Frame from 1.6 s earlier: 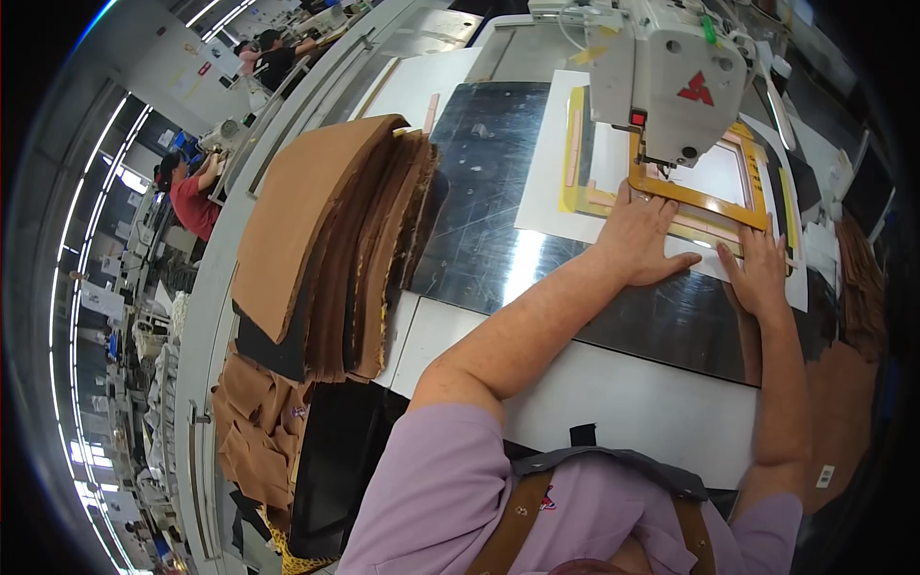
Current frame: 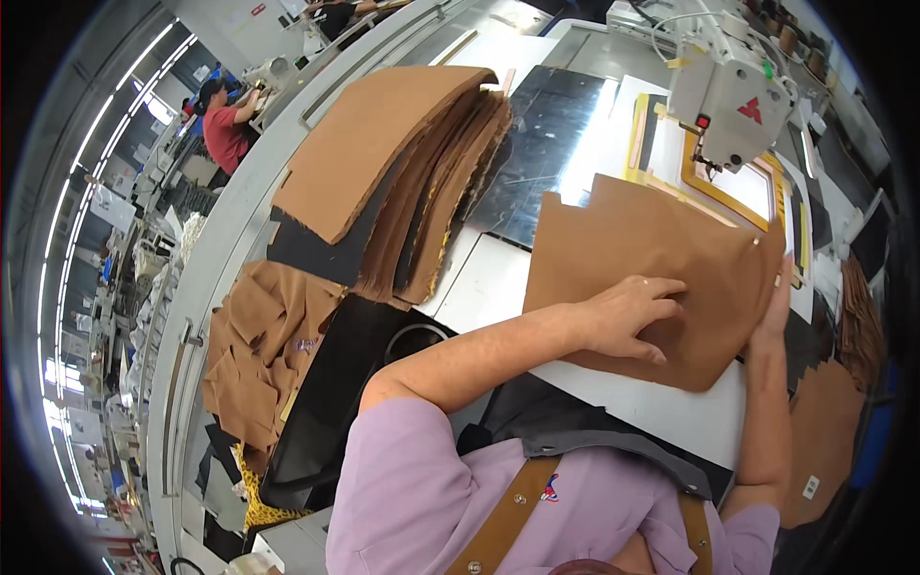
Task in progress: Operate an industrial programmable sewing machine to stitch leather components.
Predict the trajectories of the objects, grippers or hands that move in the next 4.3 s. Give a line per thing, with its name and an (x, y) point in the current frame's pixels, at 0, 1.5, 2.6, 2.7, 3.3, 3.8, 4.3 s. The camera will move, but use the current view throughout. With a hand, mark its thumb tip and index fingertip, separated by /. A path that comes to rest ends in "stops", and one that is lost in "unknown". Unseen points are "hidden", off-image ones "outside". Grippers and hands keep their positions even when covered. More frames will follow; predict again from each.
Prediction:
large brown leather panel: (654, 280) (660, 335) (691, 269) (707, 245) (729, 203) (735, 193) (715, 185)
left hand: (658, 341)/(675, 317) (628, 230)/(619, 192) (647, 133)/(647, 121) (650, 127)/(651, 115) (652, 139)/(649, 122) (674, 204)/(652, 163) (654, 153)/(631, 129)
right hand: (781, 256)/(740, 240) (753, 289)/(752, 290) (766, 203)/(769, 210) (768, 189)/(770, 192) (787, 200)/(790, 193) (788, 273)/(800, 252) (789, 271)/(798, 248)

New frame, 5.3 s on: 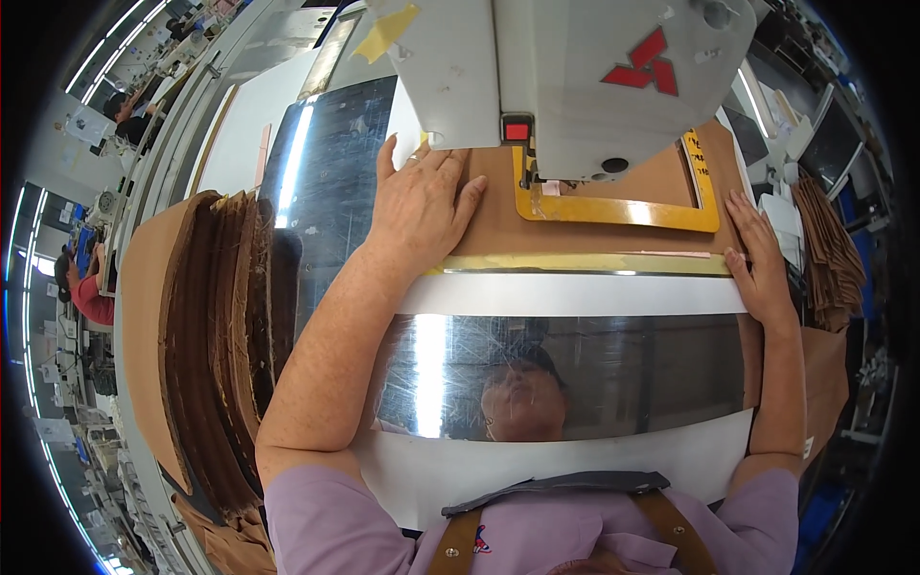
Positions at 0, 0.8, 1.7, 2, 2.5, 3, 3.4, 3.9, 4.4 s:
large brown leather panel: (589, 191) (611, 186) (613, 186) (605, 184) (596, 188) (606, 184) (607, 184) (607, 183) (637, 179)
left hand: (479, 180)/(460, 145) (461, 227)/(460, 186) (470, 235)/(451, 191) (440, 133)/(440, 131) (428, 134)/(424, 126) (478, 288)/(462, 219) (469, 273)/(443, 223) (468, 269)/(449, 227) (444, 269)/(445, 231)
right hand: (728, 246)/(731, 200) (717, 269)/(720, 210) (727, 268)/(729, 217) (725, 267)/(727, 213) unknown

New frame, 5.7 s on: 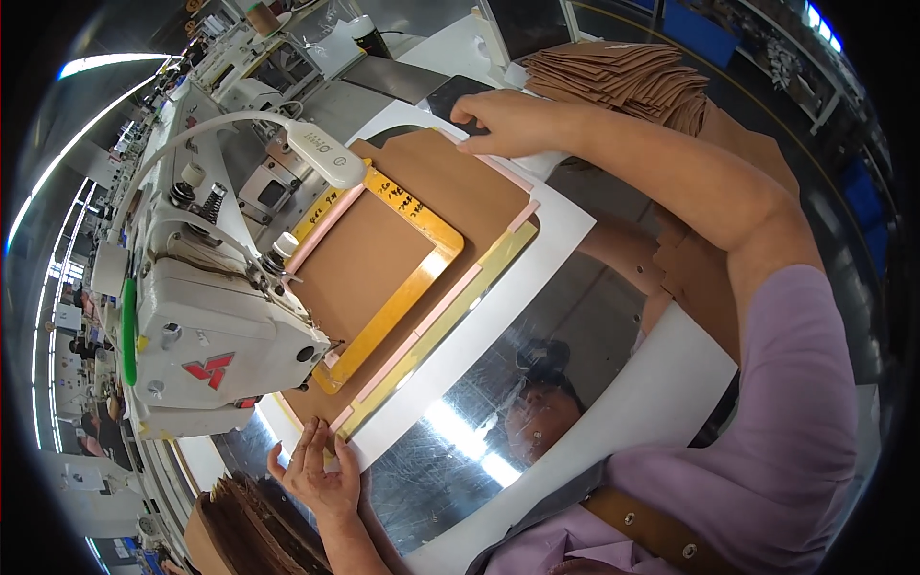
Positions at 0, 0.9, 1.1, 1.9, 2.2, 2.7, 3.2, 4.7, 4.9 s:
large brown leather panel: (381, 259) (380, 259) (378, 265) (370, 275) (363, 284) (366, 286) (377, 272) (367, 259) (366, 260)
left hand: (332, 440)/(323, 427) (329, 440)/(324, 427) (329, 438)/(323, 427) (338, 434)/(324, 416) (338, 438)/(324, 422) (341, 420)/(305, 398) (331, 409)/(294, 387) (316, 411)/(283, 400) (316, 411)/(283, 400)
right hand: (464, 154)/(461, 125) (419, 124)/(418, 93) (476, 202)/(464, 173) (551, 246)/(524, 205) (545, 240)/(522, 198) (545, 229)/(521, 196) (520, 232)/(504, 202) (521, 139)/(522, 131) (521, 132)/(522, 125)

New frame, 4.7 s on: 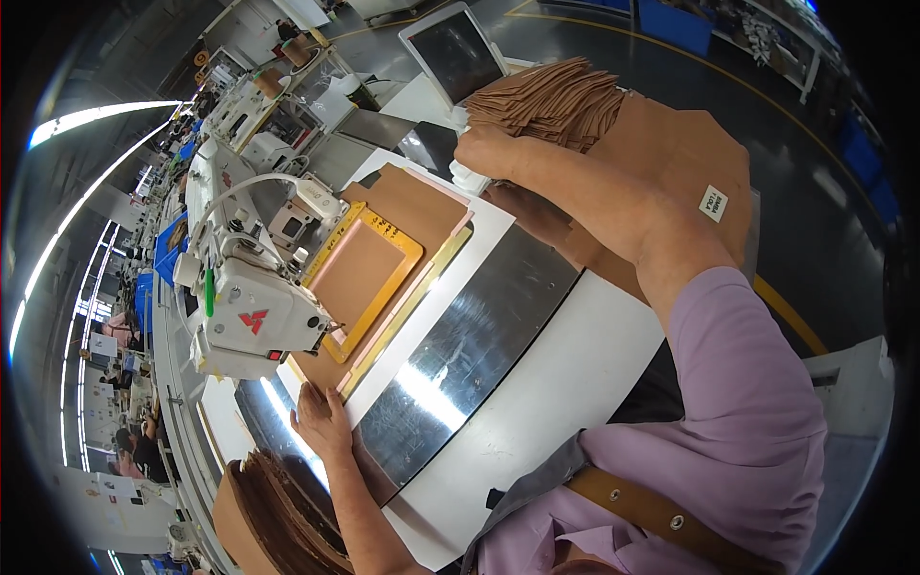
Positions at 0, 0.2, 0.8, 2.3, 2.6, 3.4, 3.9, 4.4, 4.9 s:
large brown leather panel: (367, 273) (366, 273) (369, 276) (371, 275) (402, 317) stops
small brown piece with brand label: hidden hidden hidden hidden (431, 322) (397, 293) (377, 288) (369, 284) (367, 287)
white label strip: (467, 172) (468, 170) (460, 182) (472, 194) stops
left hand: (330, 391)/(305, 386) (329, 391)/(305, 385) (329, 389)/(308, 384) (339, 392)/(327, 382) (401, 340)/(364, 328) (314, 342)/(307, 335) (289, 315)/(300, 301) (284, 306)/(288, 297) (304, 302)/(304, 303)
right hand: (473, 166)/(475, 159) (472, 160)/(475, 154) (463, 174)/(464, 171) (468, 131)/(468, 127) (450, 371)/(447, 358) (360, 275)/(364, 270) (370, 237)/(375, 232) (369, 228)/(368, 225) (366, 226)/(366, 223)

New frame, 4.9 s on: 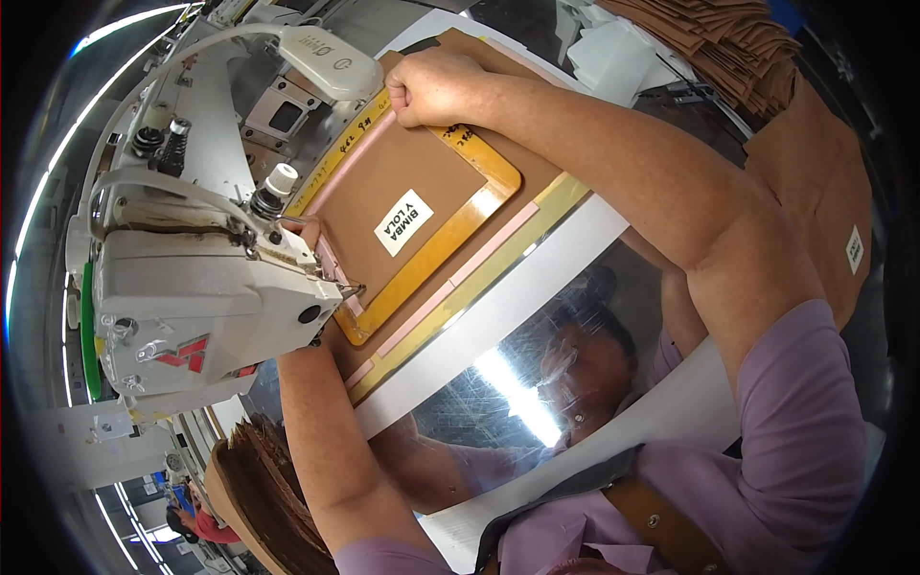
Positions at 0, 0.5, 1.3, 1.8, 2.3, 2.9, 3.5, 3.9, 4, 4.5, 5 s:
small brown piece with brand label: (398, 208) (392, 215) (389, 220) (393, 230) (396, 243) (389, 244) (393, 238) (406, 228) (403, 227) (410, 215) (411, 210)
left hand: (302, 224)/(302, 226) (310, 222)/(306, 223) (325, 253)/(318, 224) (275, 255)/(293, 216) (363, 317)/(352, 295) (377, 326)/(363, 299) (388, 323)/(369, 299) (457, 312)/(391, 282) (458, 308)/(387, 278) (469, 299)/(388, 269) (459, 291)/(378, 263)
right hand: (407, 118)/(406, 113) (410, 117)/(409, 116) (375, 216)/(387, 160) (367, 217)/(346, 198) (349, 234)/(332, 208) (343, 246)/(327, 219) (369, 270)/(337, 213) (371, 261)/(339, 214) (373, 261)/(340, 216) (382, 256)/(346, 203) (379, 252)/(342, 200)

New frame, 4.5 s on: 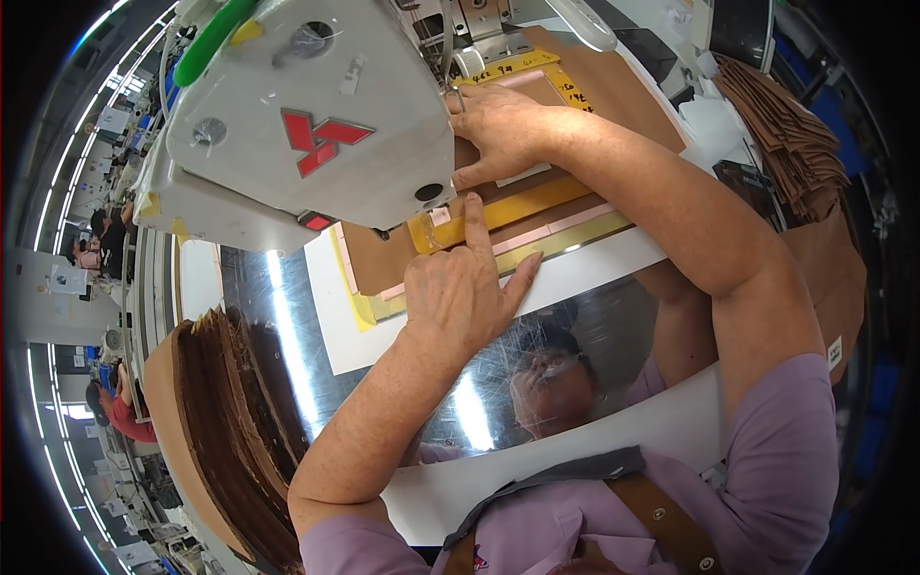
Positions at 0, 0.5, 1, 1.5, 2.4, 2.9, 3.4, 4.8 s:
large brown leather panel: (535, 220) (535, 220) (535, 220) (535, 245) (542, 294) (540, 302) (541, 290) (543, 280)
small brown piece with brand label: (503, 165) (505, 161) (500, 159) (508, 177) (529, 246) (527, 262) (535, 244) (523, 256)
left hand: (532, 258)/(465, 202) (524, 248)/(456, 193) (523, 248)/(463, 205) (504, 285)/(457, 232) (523, 372)/(483, 308) (515, 314)/(484, 264) (521, 290)/(496, 224) (496, 300)/(463, 242)
right hand: (456, 190)/(436, 131) (453, 187)/(433, 127) (450, 184)/(431, 129) (449, 178)/(437, 148) (483, 240)/(457, 209) (508, 273)/(483, 225) (551, 265)/(548, 186) (553, 253)/(545, 187)

